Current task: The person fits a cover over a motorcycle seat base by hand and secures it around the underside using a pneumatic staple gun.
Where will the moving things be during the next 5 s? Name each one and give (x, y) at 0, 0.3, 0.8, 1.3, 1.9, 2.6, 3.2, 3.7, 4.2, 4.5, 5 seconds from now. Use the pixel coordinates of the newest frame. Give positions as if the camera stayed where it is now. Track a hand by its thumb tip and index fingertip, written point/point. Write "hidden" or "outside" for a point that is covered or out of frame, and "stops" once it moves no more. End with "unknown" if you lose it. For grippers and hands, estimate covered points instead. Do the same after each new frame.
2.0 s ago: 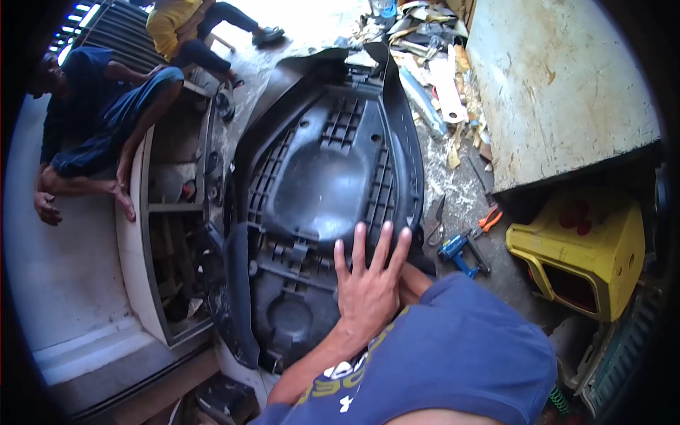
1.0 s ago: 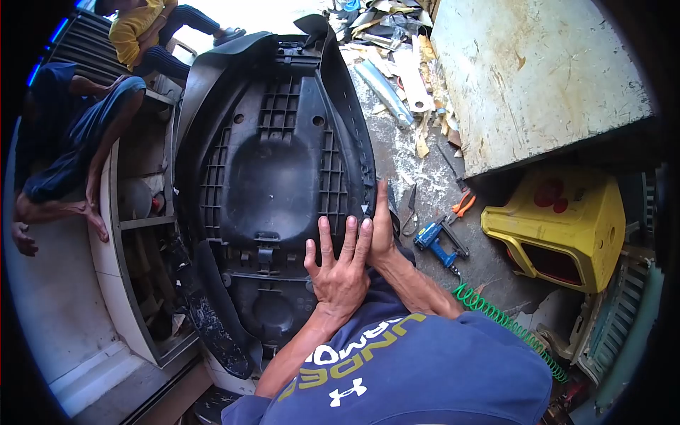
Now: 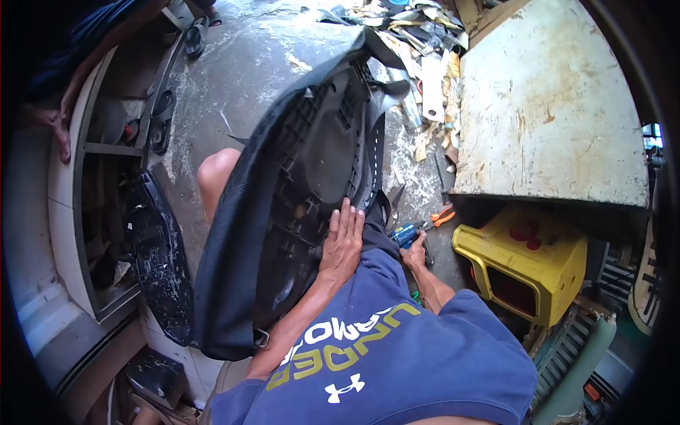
motorcycle seat with black cover: (292, 202) (294, 206) (293, 211) (296, 211) (296, 214) (293, 215) stops
blue pneumatic staple gun: (409, 238) (410, 220) (378, 217) (359, 208) (361, 215) (357, 225) (347, 228) (332, 241) stops
left hand: (356, 236)/(360, 213) (354, 234)/(356, 211) (353, 234)/(355, 210) (353, 233)/(353, 210) (353, 232)/(351, 210) (348, 255)/(344, 235) (349, 252)/(346, 234) (348, 251)/(345, 234) (345, 263)/(341, 256) stops
right hand: (403, 248)/(420, 230) (409, 229)/(413, 226) (389, 227)/(395, 220) (378, 213)/(392, 213) (382, 223)/(392, 220) (382, 227)/(389, 222) (381, 225)/(395, 222) (367, 237)/(379, 231) (375, 238)/(386, 234) (373, 243)/(380, 235) (379, 239)/(388, 236)

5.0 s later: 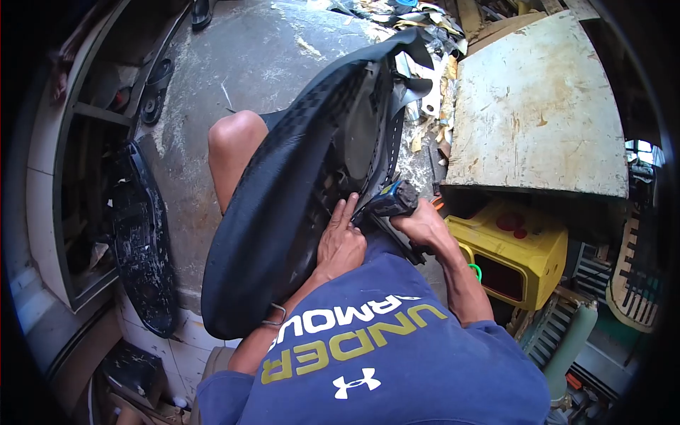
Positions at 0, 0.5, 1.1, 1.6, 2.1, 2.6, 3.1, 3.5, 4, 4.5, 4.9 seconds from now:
motorcycle seat with black cover: (304, 191) (305, 171) (318, 154) (395, 191) (402, 204) (345, 202) (331, 214) (360, 179) (305, 199) (275, 220) (266, 232)
blue pneumatic staple gun: (391, 203) (424, 241) (440, 253) (440, 253) (440, 253) (440, 253) (440, 253) (440, 253) (404, 256) (404, 243) (435, 195)
left hand: (357, 235)/(352, 231) (360, 224)/(359, 219) (345, 215)/(356, 192) (254, 368)/(248, 315) (428, 101)/(388, 132) (367, 131)/(370, 124) (348, 140)/(361, 161) (415, 148)/(399, 158) (397, 197)/(398, 191) (379, 204)/(387, 196) (378, 203)/(382, 198)
right hand: (395, 214)/(400, 213) (410, 248)/(423, 239) (403, 188)/(400, 189) (458, 131)/(421, 109) (493, 144)/(444, 105) (412, 138)/(392, 115) (417, 163)/(391, 145) (425, 141)/(399, 122) (398, 240)/(407, 234) (399, 254)/(409, 247) (433, 207)/(433, 198)

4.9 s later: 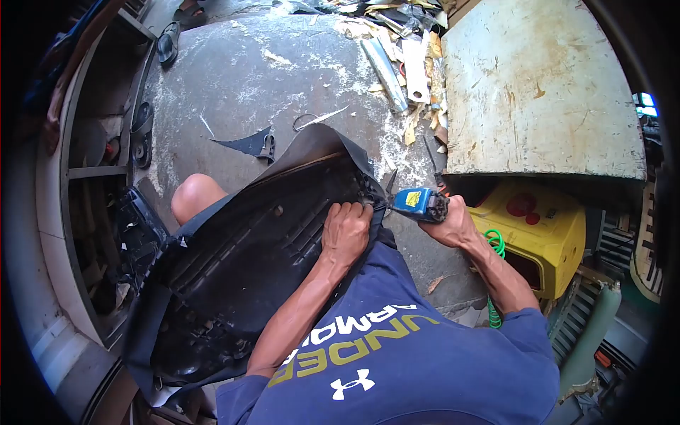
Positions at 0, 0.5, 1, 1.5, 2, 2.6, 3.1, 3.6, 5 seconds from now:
motorcycle seat with black cover: (255, 266) (243, 269) (246, 266) (240, 265) (247, 254) (249, 259) (248, 264) (245, 267) (242, 263)
blue pneumatic staple gun: (419, 205) (393, 196) (388, 209) (382, 202) (413, 206) (383, 238) (380, 234) (371, 230) (377, 208)
left hand: (363, 219)/(367, 212) (362, 212)/(363, 209) (364, 214)/(365, 210) (362, 211)/(362, 209) (375, 232)/(363, 227) (359, 220)/(353, 215) (355, 221)/(349, 216) (350, 221)/(346, 216) (350, 208)/(342, 206)
right hand: (421, 216)/(421, 205) (402, 205)/(411, 204) (403, 218)/(416, 217) (401, 212)/(410, 211) (405, 216)/(415, 212) (392, 252)/(401, 250) (391, 249)/(401, 247) (388, 242)/(401, 237) (392, 218)/(403, 213)

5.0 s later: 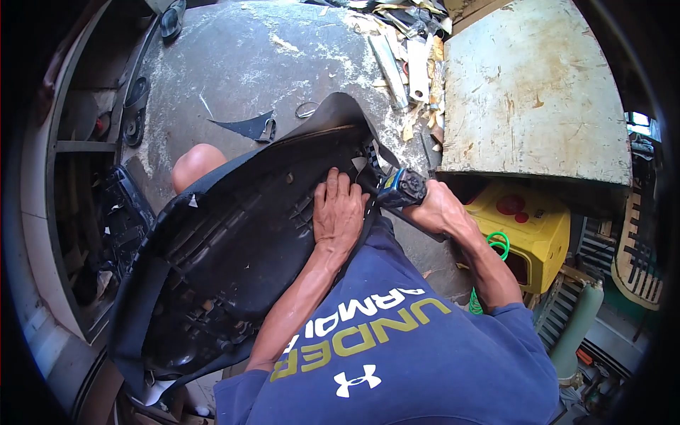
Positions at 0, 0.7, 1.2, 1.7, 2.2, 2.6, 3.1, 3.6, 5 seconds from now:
motorcycle seat with black cover: (244, 246) (243, 252) (241, 255) (249, 240) (291, 214) (289, 224) (294, 219) (289, 217) (342, 209)
blue pneumatic staple gun: (401, 190) (398, 185) (390, 183) (429, 201) (405, 246) (405, 246) (405, 246) (405, 246) (393, 168)
dark metal scissors: hidden hidden hidden hidden (387, 172) (390, 181) (394, 183) (378, 175) (410, 151)
left hand: (360, 193)/(351, 191) (353, 196)/(348, 191) (350, 197)/(346, 192) (352, 196)/(346, 191) (177, 232)/(170, 198) (198, 196)/(182, 168) (229, 194)/(227, 133) (226, 188)/(228, 128) (277, 183)/(310, 116)
right hand: (404, 205)/(412, 201) (401, 198)/(409, 193) (397, 194)/(405, 192) (420, 213)/(425, 204) (381, 174)/(395, 173) (393, 174)/(393, 174) (360, 166)/(361, 164) (354, 159)/(352, 161) (397, 180)/(400, 174)

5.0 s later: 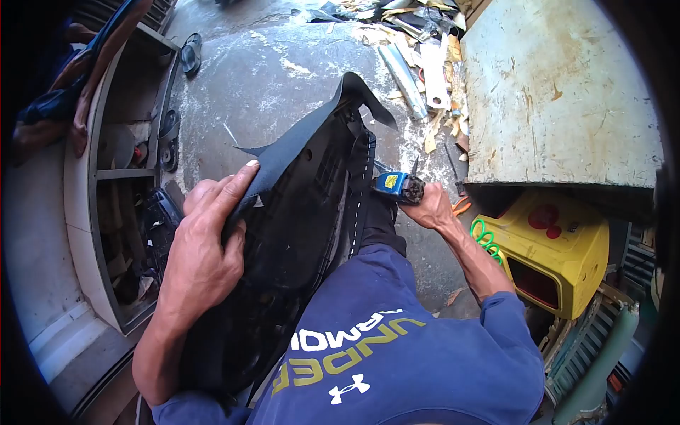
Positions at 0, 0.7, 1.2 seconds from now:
motorcycle seat with black cover: (287, 244) (264, 240) (263, 228)
blue pneumatic staple gun: (398, 187) (386, 176) (384, 171)
left hand: (230, 224)/(251, 166) (222, 227)/(237, 172) (220, 221)/(238, 164)
right hand: (400, 201)/(406, 193) (389, 185)/(398, 181) (393, 175)/(400, 170)

